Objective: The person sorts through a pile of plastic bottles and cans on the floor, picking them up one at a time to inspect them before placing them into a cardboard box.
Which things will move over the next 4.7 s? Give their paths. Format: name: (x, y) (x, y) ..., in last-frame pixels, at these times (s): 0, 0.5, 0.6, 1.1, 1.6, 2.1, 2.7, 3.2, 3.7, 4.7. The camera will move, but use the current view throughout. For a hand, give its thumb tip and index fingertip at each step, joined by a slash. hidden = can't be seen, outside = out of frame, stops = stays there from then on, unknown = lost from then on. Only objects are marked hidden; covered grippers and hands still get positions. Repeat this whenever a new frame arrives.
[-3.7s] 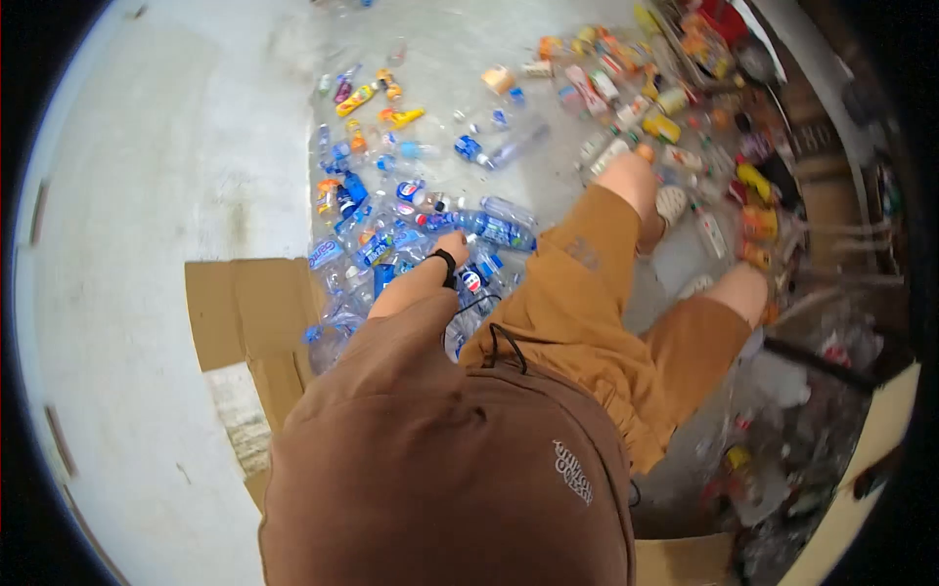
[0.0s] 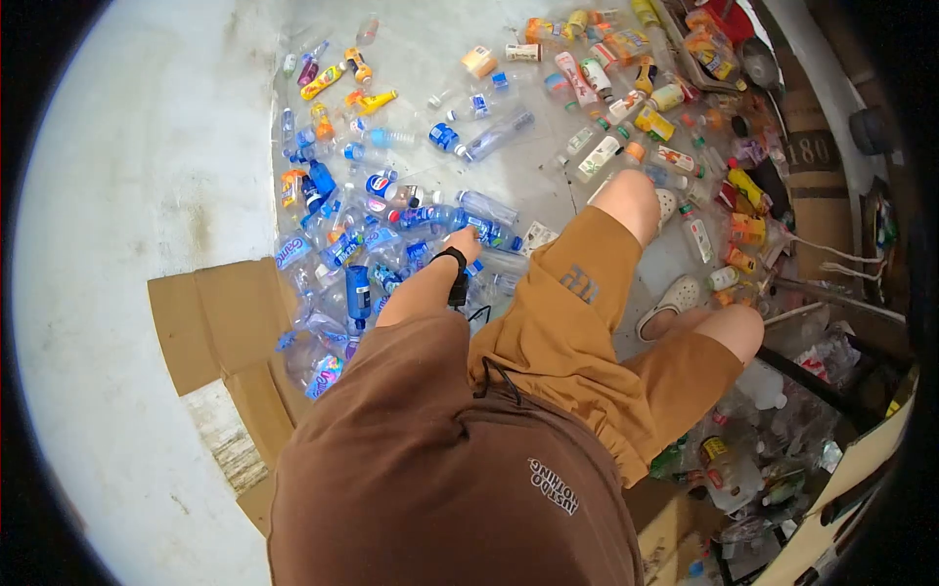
open cardboard box: hidden hidden hidden (707, 514) (709, 450) (686, 465) (662, 453) (669, 451) (647, 472) (654, 460)

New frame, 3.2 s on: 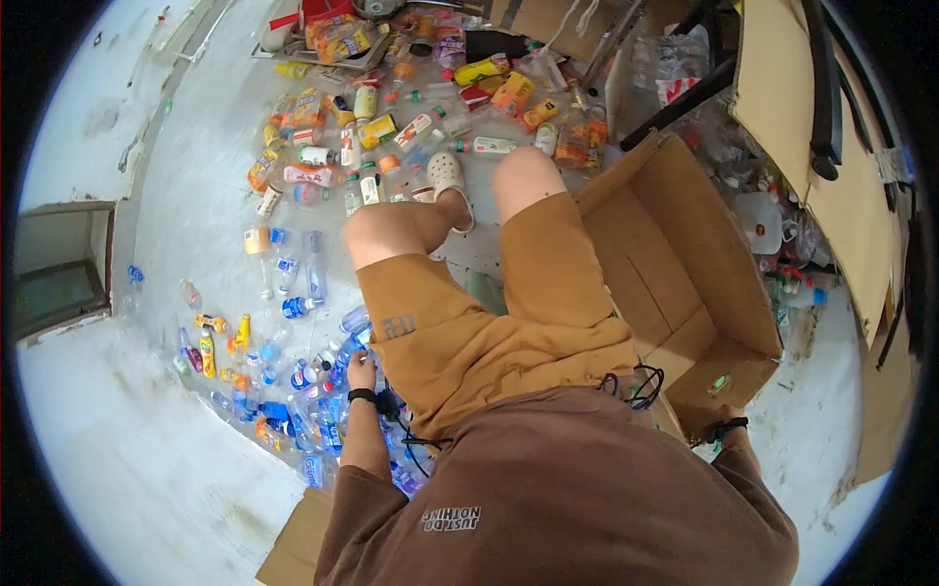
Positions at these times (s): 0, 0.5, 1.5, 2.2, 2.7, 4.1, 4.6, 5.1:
open cardboard box: (678, 278) (683, 310) (675, 298) (669, 244) stops
orange-label bottle with yellow cap: (572, 142) (572, 142) (572, 142) (572, 142) (565, 136) (608, 266) (615, 276) (611, 224)
left hand: (369, 359)/(366, 353) (374, 356)/(370, 349) (373, 343)/(365, 340) (428, 75)/(430, 56) (474, 85)/(478, 67) (478, 99)/(480, 87) (479, 93)/(483, 83) (470, 93)/(473, 82)
right hand: (718, 403)/(721, 408) (685, 438)/(687, 443) (690, 452)/(692, 456) (568, 139)/(571, 140) (560, 149)/(578, 149) (608, 276)/(623, 258) (617, 272)/(620, 256) (642, 203)/(639, 198)

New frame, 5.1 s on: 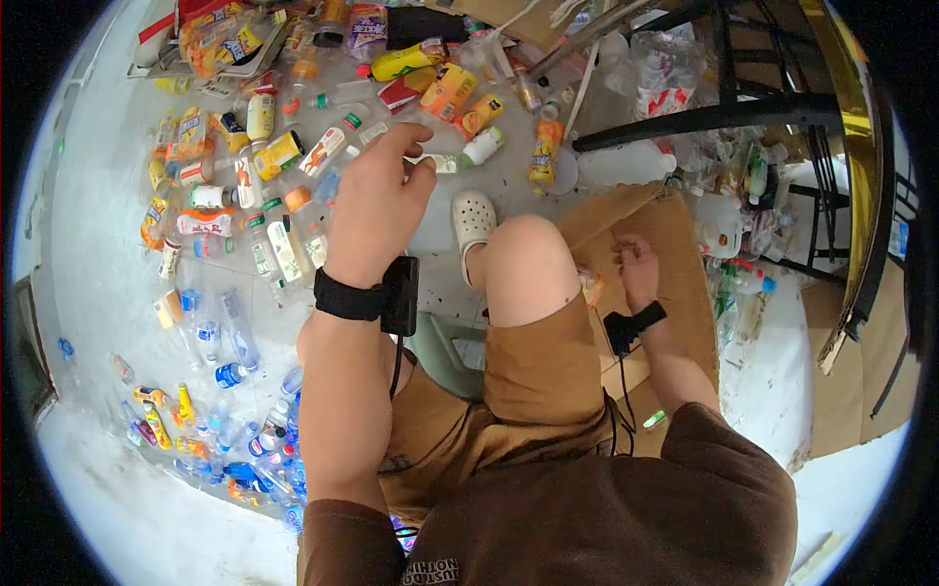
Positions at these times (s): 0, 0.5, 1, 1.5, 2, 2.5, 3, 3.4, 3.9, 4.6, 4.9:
slim orange-label bottle with yellow neck: (546, 151) (546, 151) (528, 157) (569, 177) (618, 278) hidden hidden hidden hidden hidden hidden
left hand: (422, 163)/(424, 137) (408, 151)/(409, 125) (421, 149)/(425, 118) (468, 153)/(470, 126) (464, 166)/(467, 139) (479, 159)/(480, 130) (475, 172)/(465, 149) (472, 176)/(465, 159) (481, 175)/(476, 158) (470, 158)/(463, 135) (434, 146)/(429, 114)
right hand: (618, 249)/(614, 240) (525, 169)/(530, 167) (510, 160)/(516, 163) (589, 175)/(563, 177) (633, 269)/(619, 268) (584, 227)/(577, 229) (587, 231)/(582, 233) (591, 233)/(586, 235) (593, 237)/(588, 238) (559, 136)/(559, 125) (444, 90)/(450, 91)

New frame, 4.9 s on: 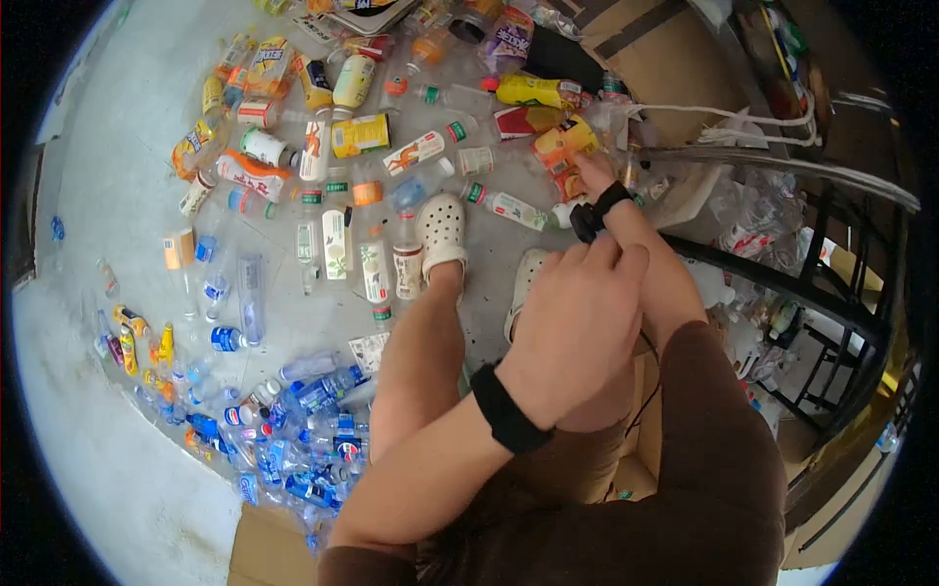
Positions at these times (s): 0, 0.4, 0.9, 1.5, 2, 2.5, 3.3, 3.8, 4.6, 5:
large orange juice bottle: (566, 144) (567, 139) (659, 267) (663, 446) (651, 402) (640, 369) (643, 359) (633, 358) hidden hidden
left hand: (624, 299)/(634, 262) (610, 283)/(614, 244) (616, 303)/(628, 266) (295, 511)/(277, 481) (308, 485)/(300, 469) (313, 504)/(301, 486) (311, 491)/(303, 476) (314, 474)/(309, 461) (324, 414)/(321, 401) (369, 328)/(363, 313)
right hand: (572, 151)/(574, 150) (563, 137)/(563, 138) (690, 272)/(653, 257) (652, 464)/(653, 441) (635, 422)/(659, 414) (629, 389)/(650, 375) (635, 372)/(656, 361) (632, 370)/(641, 360) (696, 436)/(685, 416) (550, 326)/(522, 313)

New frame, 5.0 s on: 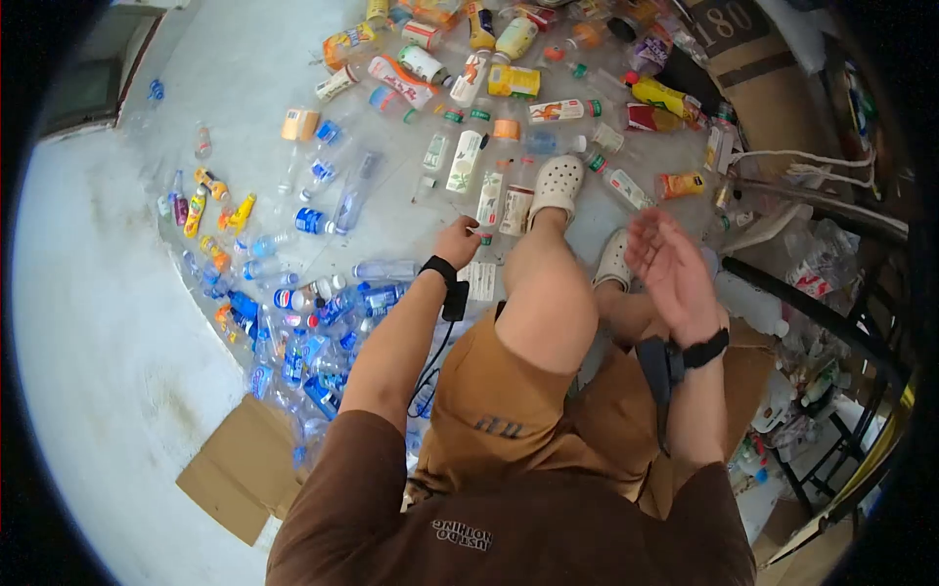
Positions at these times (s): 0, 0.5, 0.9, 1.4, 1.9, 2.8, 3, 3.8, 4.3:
clear bottle with orange band: (506, 130) (506, 130) (506, 130) (506, 130) (512, 137) (721, 403) (705, 386) (709, 361) (709, 361)
left hand: (476, 236)/(473, 225) (509, 165)/(521, 151) (508, 177)/(513, 158) (508, 173)/(515, 160) (506, 171)/(510, 159) (522, 476)/(537, 420) (448, 435)/(453, 388) (616, 419)/(634, 367) (702, 214)/(703, 198)
right hand: (674, 225)/(653, 212) (667, 217)/(649, 207) (661, 223)/(646, 212) (658, 233)/(644, 219) (652, 227)/(640, 215) (730, 441)/(722, 428) (719, 412)/(707, 400) (724, 412)/(714, 396) (727, 230)/(718, 229)

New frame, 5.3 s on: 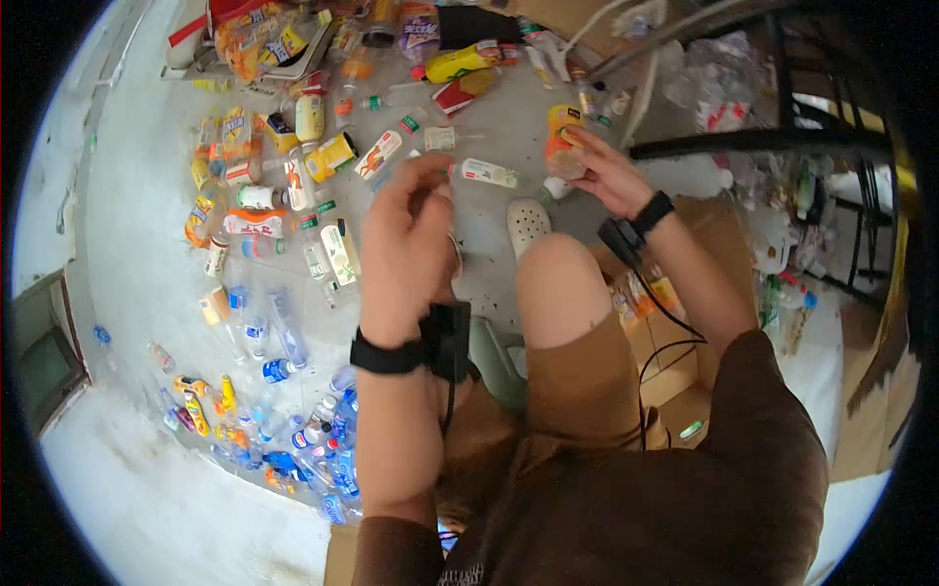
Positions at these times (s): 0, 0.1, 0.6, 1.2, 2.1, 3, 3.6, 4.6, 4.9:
small orange juice bottle: (565, 138) (606, 173) (687, 359) (662, 371) hidden hidden hidden hidden hidden
white-label tea bottle with green cap: (384, 272) (384, 272) (384, 272) (384, 272) (384, 272) (384, 272) (384, 272) (376, 272) (369, 347)
left hand: (444, 194)/(447, 168) (444, 207)/(447, 181) (334, 471)/(316, 431) (337, 501)/(324, 483) (338, 488)/(330, 473) (399, 473)/(399, 465) (383, 375)/(380, 368) (390, 318)/(375, 312) (315, 418)/(285, 417)
right hand: (577, 155)/(567, 136) (632, 211)/(616, 178) (681, 395)/(698, 365) (663, 402)/(669, 382) (632, 311)/(636, 297) (603, 370)/(587, 342) (608, 300)/(594, 275) (611, 287)/(605, 261) (588, 369)/(575, 306)

